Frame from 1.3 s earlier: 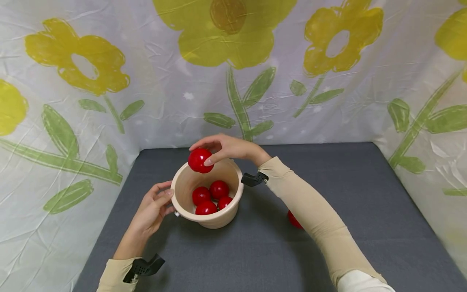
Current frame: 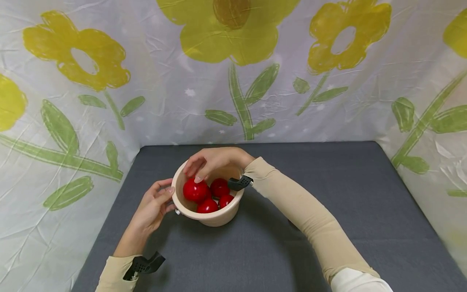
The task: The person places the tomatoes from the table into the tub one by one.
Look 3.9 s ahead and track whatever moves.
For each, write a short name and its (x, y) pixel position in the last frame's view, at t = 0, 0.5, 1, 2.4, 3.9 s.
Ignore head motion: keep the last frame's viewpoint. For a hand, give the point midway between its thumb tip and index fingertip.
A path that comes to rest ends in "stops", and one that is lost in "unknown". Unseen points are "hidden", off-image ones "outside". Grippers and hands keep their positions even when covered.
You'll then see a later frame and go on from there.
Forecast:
red tomato: (298, 219) (298, 219) (298, 219) (301, 216) (229, 160)
right hand: (187, 177) (189, 172) (229, 163) (292, 214) (221, 154)

